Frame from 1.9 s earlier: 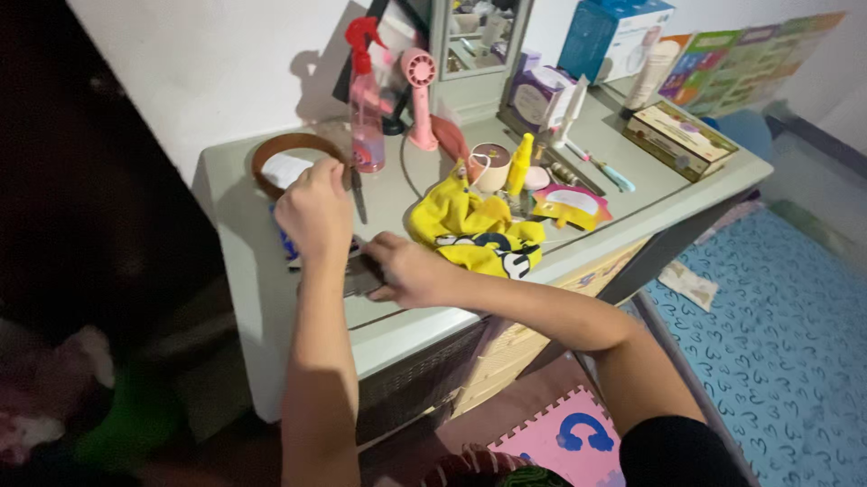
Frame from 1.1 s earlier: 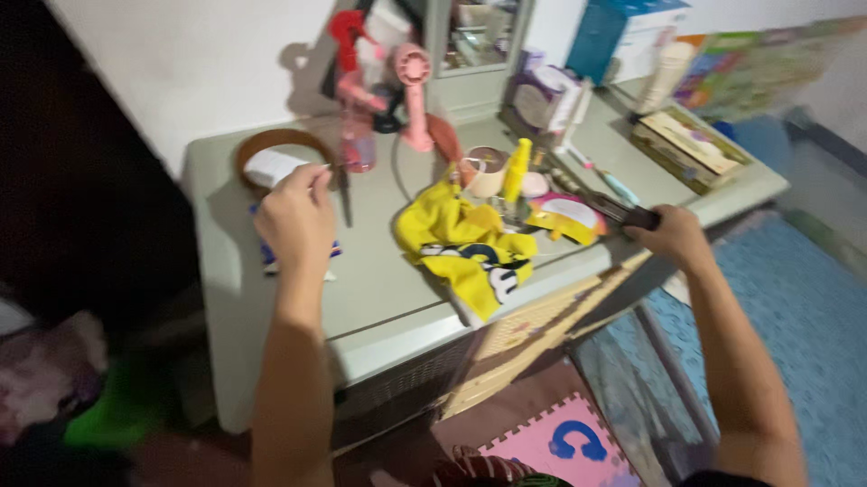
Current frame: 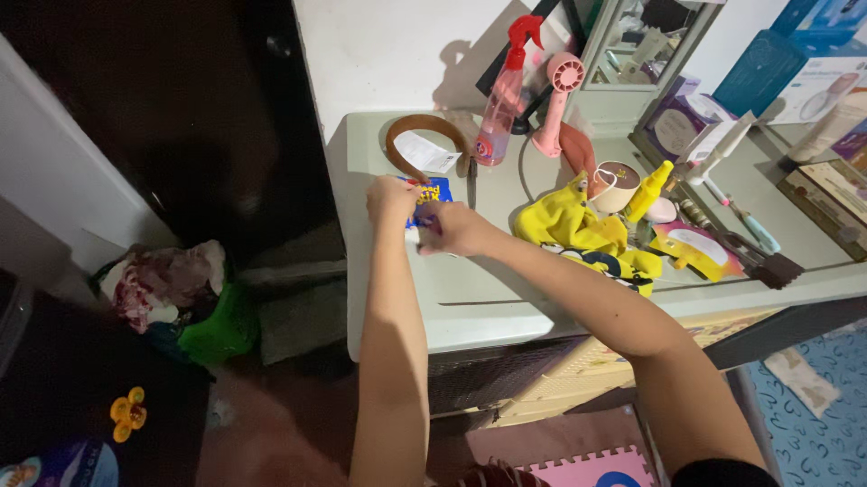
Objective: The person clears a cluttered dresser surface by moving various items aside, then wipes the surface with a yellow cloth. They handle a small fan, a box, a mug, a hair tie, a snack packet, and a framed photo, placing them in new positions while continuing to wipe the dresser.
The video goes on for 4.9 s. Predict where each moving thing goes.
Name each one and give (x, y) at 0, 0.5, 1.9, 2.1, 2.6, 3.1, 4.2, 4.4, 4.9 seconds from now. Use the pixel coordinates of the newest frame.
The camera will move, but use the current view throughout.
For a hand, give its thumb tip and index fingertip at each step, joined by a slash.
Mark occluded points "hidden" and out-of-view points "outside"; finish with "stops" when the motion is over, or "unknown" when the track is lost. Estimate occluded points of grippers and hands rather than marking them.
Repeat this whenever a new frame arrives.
blue snack packet: (432, 198) (432, 198) (470, 191) (588, 178) (768, 191) (746, 208) stops
triangular paper scrap: (413, 235) (474, 187) (418, 155) (483, 173) (512, 192) (490, 164) (446, 150) stops
yellow printed cloth: (585, 238) (585, 238) (585, 238) (585, 238) (585, 238) (585, 238) (554, 250) (663, 202) (642, 309)
left hand: (417, 190)/(411, 191) (426, 180)/(420, 178) (422, 150)/(417, 147) (487, 179)/(485, 174) (518, 195)/(512, 193) (496, 168)/(490, 163) (456, 155)/(451, 152) stops
right hand: (421, 253)/(426, 226) (482, 182)/(484, 183) (501, 206)/(486, 186) (635, 188)/(623, 170) (791, 209)/(777, 193) (601, 281)/(601, 237) (545, 251)/(548, 210) (660, 205)/(681, 165) (629, 317)/(623, 292)

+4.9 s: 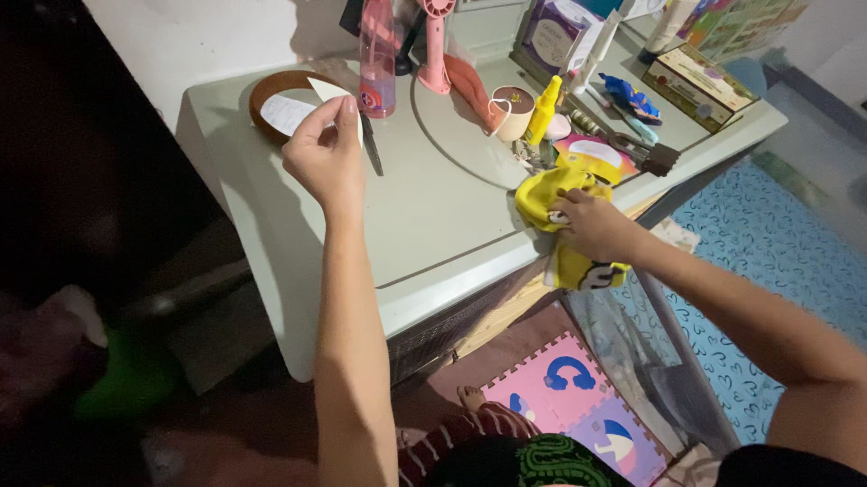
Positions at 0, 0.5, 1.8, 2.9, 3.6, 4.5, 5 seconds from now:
triangular paper scrap: (333, 95) (321, 97) (345, 109) (318, 91) (308, 103) (293, 61) (246, 73)
yellow printed cloth: (569, 223) (494, 215) (442, 207) stops
pink spray bottle with red trigger: (377, 54) (377, 54) (377, 54) (463, 47) (473, 35) stops
black display frame: (389, 19) (389, 19) (389, 19) (389, 19) outside (304, 0) (260, 18)
left hand: (350, 103)/(341, 98) (334, 101)/(328, 97) (359, 116)/(351, 113) (334, 100)/(326, 97) (333, 122)/(327, 118) (309, 74)/(297, 60) (269, 80)/(255, 72)
right hand: (559, 234)/(549, 211) (495, 195)/(489, 193) (417, 74)/(424, 88) (456, 80)/(478, 36) outside outside (427, 197)/(420, 139)

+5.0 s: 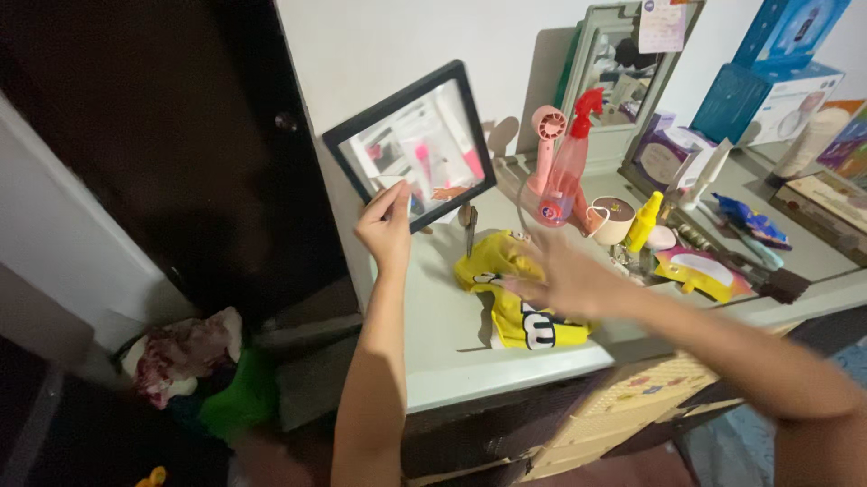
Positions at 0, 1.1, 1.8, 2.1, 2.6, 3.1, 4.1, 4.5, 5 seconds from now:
triangular paper scrap: (393, 184) (353, 186) (359, 190) (357, 198) hidden hidden (375, 216) (361, 206) (343, 193)
yellow printed cloth: (518, 295) (514, 150) (488, 178) (531, 149) (530, 287) stops
black display frame: (410, 149) (363, 141) (376, 152) (374, 160) (381, 158) (398, 155) (382, 167) (361, 161) (358, 151)
thin dark tool: (469, 229) (469, 229) (469, 229) (469, 229) (469, 229) (479, 189) (760, 225) (704, 234) hidden
left hand: (406, 189)/(399, 183) (367, 187)/(362, 186) (376, 190)/(372, 188) (370, 195)/(363, 192) (374, 193)/(369, 188) (383, 191)/(378, 188) (366, 204)/(366, 195) (351, 198)/(356, 205) (357, 190)/(353, 186)
right hand: (507, 288)/(510, 241) (496, 156)/(513, 159) (485, 160)/(490, 157) (523, 124)/(526, 111) (486, 229)/(493, 233) (472, 215)/(468, 208) (780, 241)/(781, 233) (704, 252)/(706, 247) (465, 220)/(467, 217)

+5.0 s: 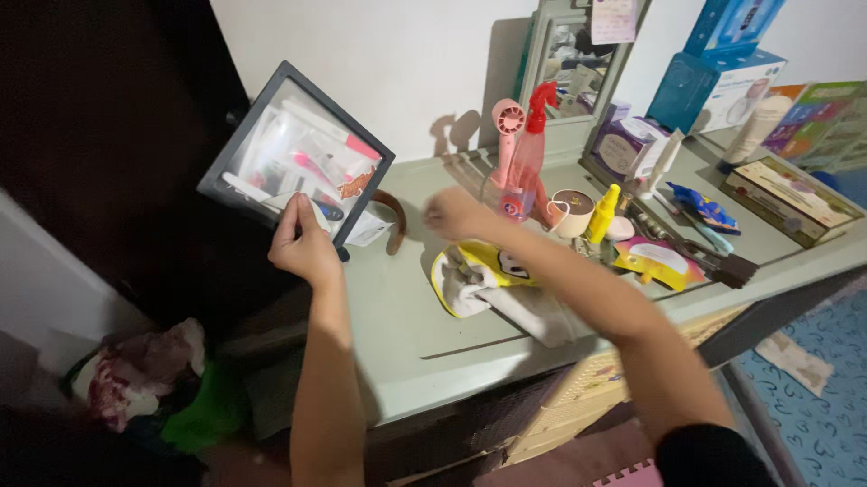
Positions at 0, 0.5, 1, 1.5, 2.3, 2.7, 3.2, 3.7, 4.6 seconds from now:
triangular paper scrap: (289, 204) (316, 210) (312, 211) (312, 209) hidden hidden hidden hidden hidden
yellow printed cloth: (493, 284) (493, 284) (493, 284) (493, 284) (493, 284) (493, 284) (493, 284) (493, 284) (445, 155)
black display frame: (298, 160) (310, 156) (311, 157) (317, 162) (288, 162) (318, 174) (349, 157) (344, 172) (280, 149)
brown headband: (393, 216) (408, 198) (568, 242) (699, 249) (690, 237) stops
folded white paper: (367, 229) (367, 229) (367, 229) (367, 229) (363, 233) (410, 223) (374, 204) (367, 215) (317, 189)
left hand: (303, 200)/(299, 196) (312, 199)/(310, 194) (309, 200)/(311, 193) (319, 202)/(315, 198) (299, 201)/(291, 197) (318, 195)/(311, 190) (347, 194)/(341, 188) (348, 199)/(340, 193) (292, 196)/(285, 193)
right hand: (424, 221)/(427, 218) (404, 217)/(413, 229) (620, 240)/(607, 226) (748, 255)/(753, 256) (398, 250)/(384, 248) (421, 211)/(413, 195) (361, 185)/(342, 156) (346, 192)/(328, 161) (449, 169)/(443, 130)

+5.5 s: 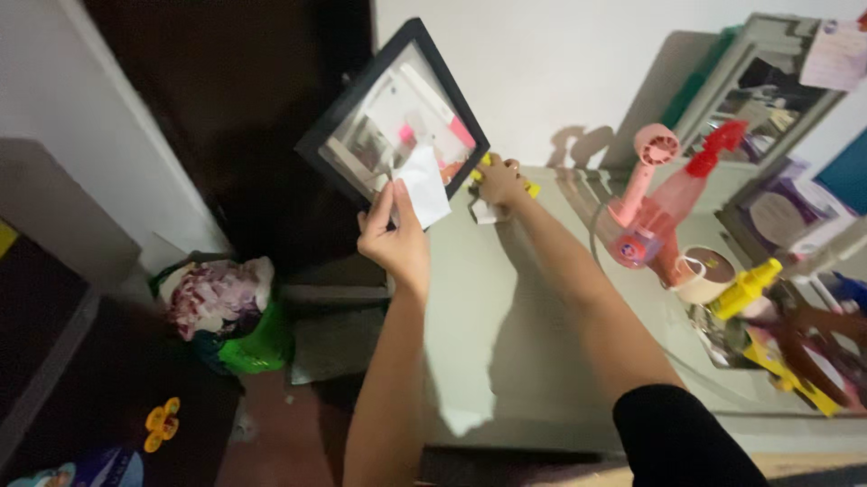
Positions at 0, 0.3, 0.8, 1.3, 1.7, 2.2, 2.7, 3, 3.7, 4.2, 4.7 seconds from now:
yellow printed cloth: (499, 189) (483, 228) (526, 223) (542, 293) (506, 307) (598, 320) (581, 418) (528, 407) (477, 402) (580, 325) (595, 357)
black display frame: (396, 124) (390, 128) (420, 147) (420, 153) (429, 160) (443, 160) (447, 167) (437, 159) (382, 149) (331, 179) (376, 209)
folded white paper: (421, 183) (419, 186) (446, 196) (445, 200) (454, 202) (464, 208) (467, 207) (460, 205) (411, 187) (365, 230) (399, 262)
left hand: (400, 184)/(394, 181) (399, 187)/(393, 180) (422, 191)/(414, 185) (422, 195)/(415, 187) (434, 198)/(430, 193) (441, 198)/(435, 189) (446, 200)/(440, 189) (437, 196)/(430, 188) (385, 179)/(376, 173) (335, 221)/(325, 211) (371, 256)/(369, 242)
right hand: (486, 188)/(477, 167) (483, 243)/(456, 213) (533, 239)/(508, 203) (563, 306)/(525, 277) (507, 322)/(469, 291) (608, 333)/(579, 293) (560, 431)/(566, 372) (523, 375)/(525, 360) (450, 411)/(452, 364) (569, 318)/(563, 275) (502, 410)/(499, 397)

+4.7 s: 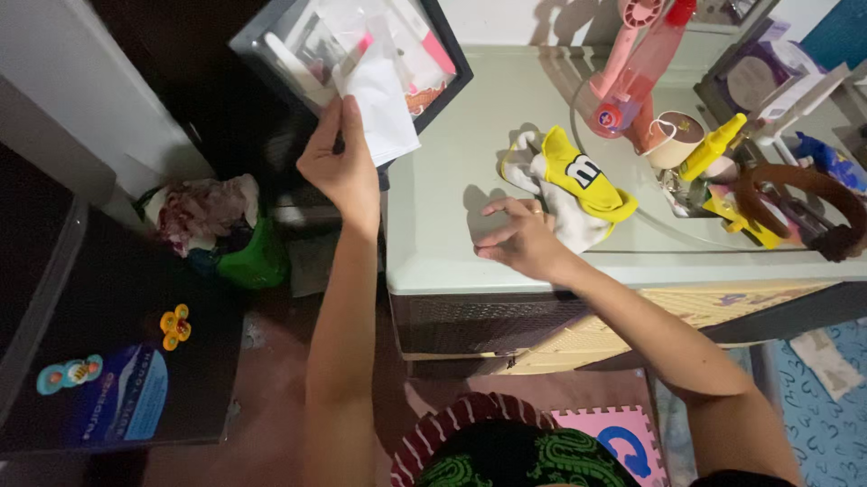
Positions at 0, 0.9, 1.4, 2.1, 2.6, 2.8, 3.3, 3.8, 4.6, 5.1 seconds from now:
yellow printed cloth: (569, 185) (569, 185) (569, 185) (533, 188) (526, 245) (507, 245) (436, 245) (445, 146) (529, 69) (490, 81)
black display frame: (352, 57) (447, 131) (455, 131) (385, 88) (371, 82) (365, 79) (341, 54) (341, 10) (371, 26) (362, 35)
folded white paper: (378, 104) (453, 162) (455, 169) (394, 124) (387, 122) (378, 120) (360, 99) (383, 68) (397, 74) (392, 79)
left hand: (351, 107)/(350, 97) (421, 147)/(423, 142) (428, 150)/(429, 145) (359, 123)/(362, 116) (352, 121)/(352, 111) (342, 120)/(342, 110) (327, 102)/(329, 93) (355, 69)/(349, 68) (378, 74)/(375, 73) (372, 81)/(371, 86)
right hand: (483, 260)/(481, 250) (427, 138)/(428, 129) (435, 145)/(430, 146) (506, 190)/(512, 141) (494, 253)/(482, 229) (496, 261)/(473, 230) (400, 284)/(381, 257) (392, 141)/(390, 95) (544, 44)/(559, 44) (490, 45)/(508, 46)

